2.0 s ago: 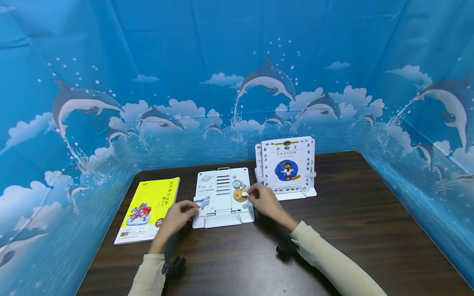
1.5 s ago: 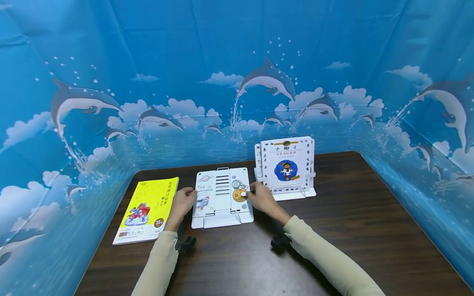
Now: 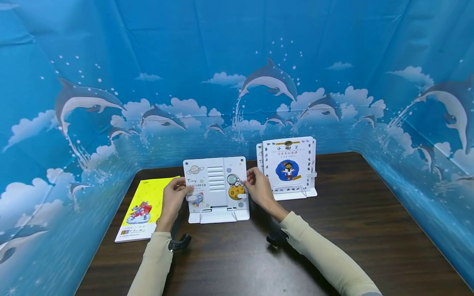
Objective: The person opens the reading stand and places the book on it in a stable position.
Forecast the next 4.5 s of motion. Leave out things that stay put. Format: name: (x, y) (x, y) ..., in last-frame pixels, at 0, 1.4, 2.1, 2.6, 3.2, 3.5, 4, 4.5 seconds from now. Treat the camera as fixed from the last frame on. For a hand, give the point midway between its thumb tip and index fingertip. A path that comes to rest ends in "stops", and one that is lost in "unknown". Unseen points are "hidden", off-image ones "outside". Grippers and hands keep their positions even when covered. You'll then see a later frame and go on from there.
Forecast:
white reading stand with space cartoons: (217, 188) (197, 196) (197, 194) (197, 194) (198, 195) (200, 195) (204, 192) (212, 185)
left hand: (184, 182) (185, 164) (182, 169) (185, 197) (186, 197) (185, 198) (182, 198) (177, 182)
right hand: (240, 180) (192, 213) (188, 213) (188, 212) (207, 162) (204, 151) (207, 150) (225, 150)

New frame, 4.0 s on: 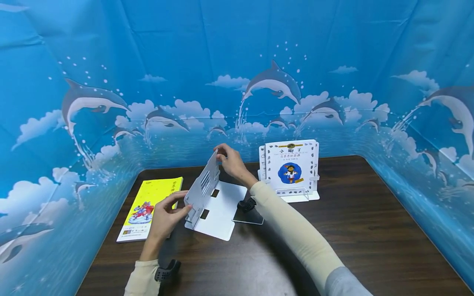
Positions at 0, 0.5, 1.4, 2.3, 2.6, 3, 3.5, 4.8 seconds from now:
white reading stand with space cartoons: (207, 193) (214, 187) (225, 179) (226, 178) (226, 178) (226, 179) (226, 180) (227, 185)
left hand: (185, 199) (180, 183) (191, 164) (192, 162) (192, 163) (192, 164) (192, 166) (191, 175)
right hand: (210, 152) (228, 152) (245, 157) (226, 240) (226, 236) (223, 210) (229, 193) (230, 193)

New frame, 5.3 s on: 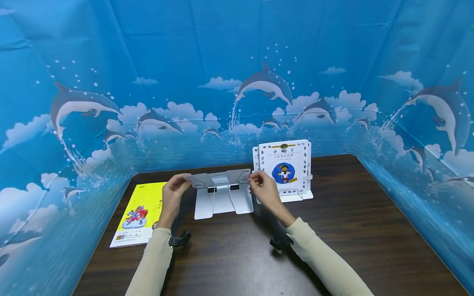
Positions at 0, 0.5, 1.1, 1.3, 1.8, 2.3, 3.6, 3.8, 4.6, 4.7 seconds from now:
white reading stand with space cartoons: (221, 186) (220, 186) (215, 187) (213, 188) (210, 194) (211, 196) (210, 197) (210, 197) (211, 190) (211, 189)
left hand: (185, 178) (182, 179) (179, 190) (182, 197) (198, 208) (213, 210) (197, 161) (200, 163) (185, 167) (183, 168)
right hand: (243, 180) (242, 169) (235, 159) (229, 155) (217, 151) (205, 152) (213, 207) (213, 208) (230, 187) (233, 181)

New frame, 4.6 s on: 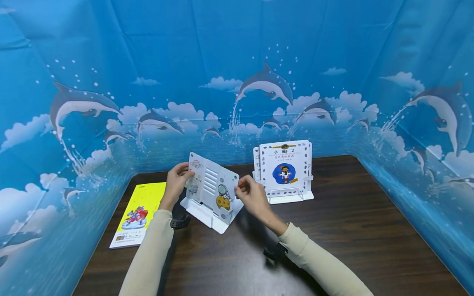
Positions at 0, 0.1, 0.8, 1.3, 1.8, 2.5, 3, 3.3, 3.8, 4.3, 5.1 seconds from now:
white reading stand with space cartoons: (212, 191) (212, 189) (213, 182) stops
yellow book: (144, 213) (144, 213) (144, 213) (144, 213) (144, 213) (144, 213) (150, 213) (152, 211) (150, 209) (154, 197) (179, 171)
left hand: (186, 167) (183, 168) (181, 170) (181, 170) (163, 180) (120, 211) (127, 218) (128, 212) (123, 207) (127, 196) (152, 173)
right hand: (231, 188) (233, 182) (236, 162) (236, 161) (220, 185) (176, 210) (167, 216) (169, 216) (170, 214) (173, 207) (201, 179)

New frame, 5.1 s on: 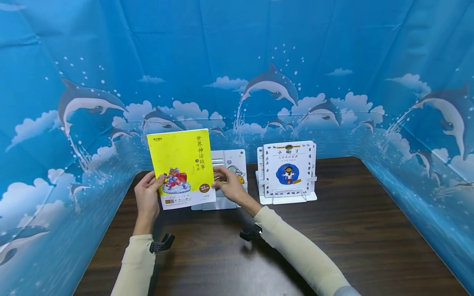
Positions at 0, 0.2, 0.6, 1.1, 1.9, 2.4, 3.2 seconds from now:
yellow book: (184, 169) (188, 164) (202, 155) (210, 154) (215, 165) (216, 170) (217, 171)
left hand: (157, 171) (164, 167) (178, 159) (187, 158) (189, 166) (188, 172) (187, 175)
right hand: (205, 177) (212, 171) (225, 162) (231, 163) (236, 172) (234, 175) (238, 173)

